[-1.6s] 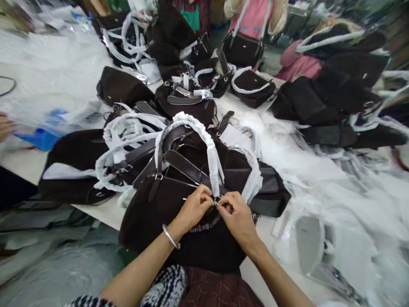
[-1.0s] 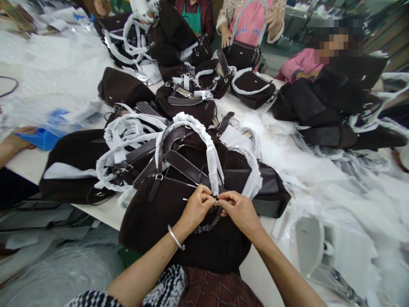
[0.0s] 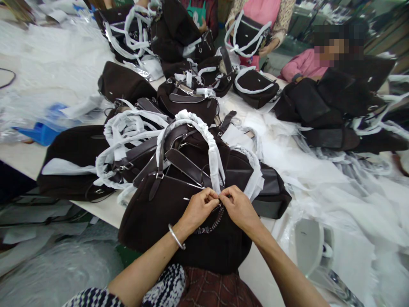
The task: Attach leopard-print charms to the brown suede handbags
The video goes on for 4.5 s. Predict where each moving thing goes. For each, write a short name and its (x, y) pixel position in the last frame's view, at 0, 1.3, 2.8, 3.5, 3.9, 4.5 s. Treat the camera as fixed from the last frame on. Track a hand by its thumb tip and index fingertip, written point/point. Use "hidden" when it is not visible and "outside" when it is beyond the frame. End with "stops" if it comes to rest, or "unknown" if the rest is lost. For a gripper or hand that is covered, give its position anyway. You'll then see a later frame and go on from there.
left hand: (218, 200)/(218, 201) (215, 196)/(215, 200) (218, 198)/(214, 191) (207, 200)/(213, 196) (227, 218)/(231, 216) (217, 201)/(220, 205)
right hand: (223, 194)/(220, 199) (222, 196)/(219, 195) (222, 197)/(222, 200) (234, 202)/(234, 205) (234, 203)/(234, 206) (233, 201)/(241, 210)

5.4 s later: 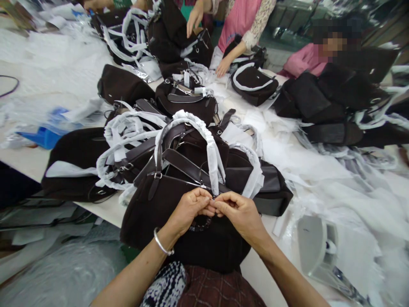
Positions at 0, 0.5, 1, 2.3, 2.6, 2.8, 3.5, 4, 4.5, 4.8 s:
brown suede handbag: (183, 216) (182, 216) (182, 217) hidden (265, 89) (309, 20) (256, 82) stops
leopard-print charm with braided cord: (204, 221) (203, 223) (203, 224) hidden (307, 62) outside hidden hidden hidden hidden
brown suede handbag: hidden hidden hidden hidden (198, 186) (198, 186) (200, 190) (191, 211) (205, 249) (193, 232)

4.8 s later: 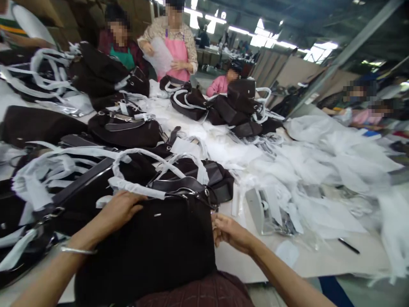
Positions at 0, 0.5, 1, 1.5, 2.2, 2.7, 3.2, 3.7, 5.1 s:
brown suede handbag: (153, 246) (157, 237) (150, 236) (152, 232) stops
leopard-print charm with braided cord: hidden hidden hidden hidden (217, 252) (242, 264) (235, 225) (188, 210) (185, 218)
left hand: (145, 205)/(150, 200) (168, 211)/(171, 202) (188, 229)/(192, 222) (256, 267)/(258, 265) (216, 262)/(220, 267) (244, 276)/(246, 275) (259, 303)/(261, 292) (183, 221)/(187, 219) (171, 205)/(179, 200)
right hand: (214, 221)/(209, 221) (242, 211)/(244, 212) (245, 213)/(248, 220) (248, 227)/(246, 227) (238, 235)/(238, 236) (223, 235)/(218, 243) (229, 214)/(221, 204) (191, 213)/(187, 194) (179, 206)/(180, 214)

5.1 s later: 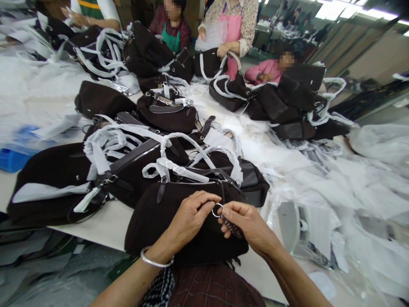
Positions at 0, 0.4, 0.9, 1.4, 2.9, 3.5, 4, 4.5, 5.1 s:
brown suede handbag: (179, 220) (179, 220) (179, 220) (187, 220) (187, 228) (187, 228) (189, 228) (185, 225) (185, 225)
leopard-print charm with braided cord: (227, 222) (221, 217) (225, 205) (241, 211) (223, 203) (222, 205) (228, 211) (218, 208) (218, 217)
left hand: (213, 203)/(221, 200) (219, 205)/(214, 206) (228, 203)/(219, 204) (219, 187)/(223, 181) (214, 190)/(215, 192) (214, 193)/(216, 194) (215, 192)/(218, 193) (211, 206)/(214, 204) (214, 214)/(214, 213)
right hand: (222, 208)/(220, 214) (221, 212)/(218, 211) (230, 206)/(227, 207) (237, 188)/(239, 196) (225, 186)/(225, 189) (223, 187)/(223, 190) (219, 193)/(222, 198) (224, 210)/(224, 210) (233, 237)/(232, 239)

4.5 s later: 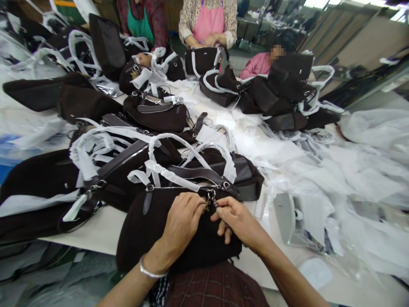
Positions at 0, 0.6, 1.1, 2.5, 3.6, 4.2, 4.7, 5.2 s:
leopard-print charm with braided cord: (211, 206) (212, 214) (202, 215) (201, 205) (201, 205) (201, 205) (208, 194) (206, 197)
thin clear plastic fastener: hidden hidden hidden (309, 231) (335, 270) (240, 220) (232, 205) (217, 189)
left hand: (203, 204)/(206, 202) (207, 212)/(207, 210) (215, 199)/(209, 202) (304, 245)/(304, 233) (304, 277)/(316, 257) (230, 218)/(235, 237) (211, 201)/(210, 201) (209, 194)/(208, 191)
right hand: (216, 207)/(217, 207) (226, 234)/(225, 235) (242, 248)/(240, 254) (317, 235)/(315, 228) (335, 276)/(331, 270) (244, 225)/(240, 222) (231, 195)/(229, 200) (222, 190)/(218, 190)

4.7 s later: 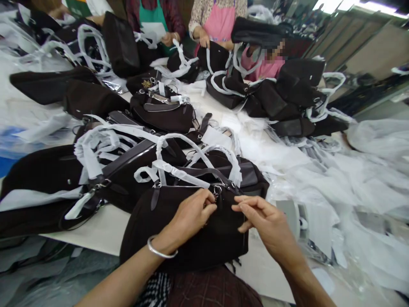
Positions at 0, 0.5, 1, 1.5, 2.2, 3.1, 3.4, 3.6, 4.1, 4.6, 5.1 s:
leopard-print charm with braided cord: (213, 199) (210, 201) (205, 204) (205, 205) (206, 209) (206, 208) (206, 209) (207, 208) stops
thin clear plastic fastener: (242, 213) (225, 195) (218, 201) (213, 198) hidden hidden hidden hidden hidden hidden hidden
left hand: (218, 208)/(217, 207) (215, 199)/(214, 195) (209, 199)/(211, 195) (210, 199)/(211, 195) (203, 192)/(209, 192) (205, 197)/(205, 194) (204, 199)/(208, 196) (203, 197)/(208, 195) (207, 198)/(210, 195) (208, 197)/(212, 194) (211, 197)/(212, 194)
right hand: (242, 204)/(239, 208) (231, 197)/(226, 197) (224, 204)/(221, 202) (218, 202)/(217, 200) (215, 198)/(214, 194) (214, 199)/(210, 193) (216, 200)/(208, 196) (216, 201)/(211, 201) (217, 198)/(209, 194) (221, 200)/(215, 198) (220, 196)/(216, 198)

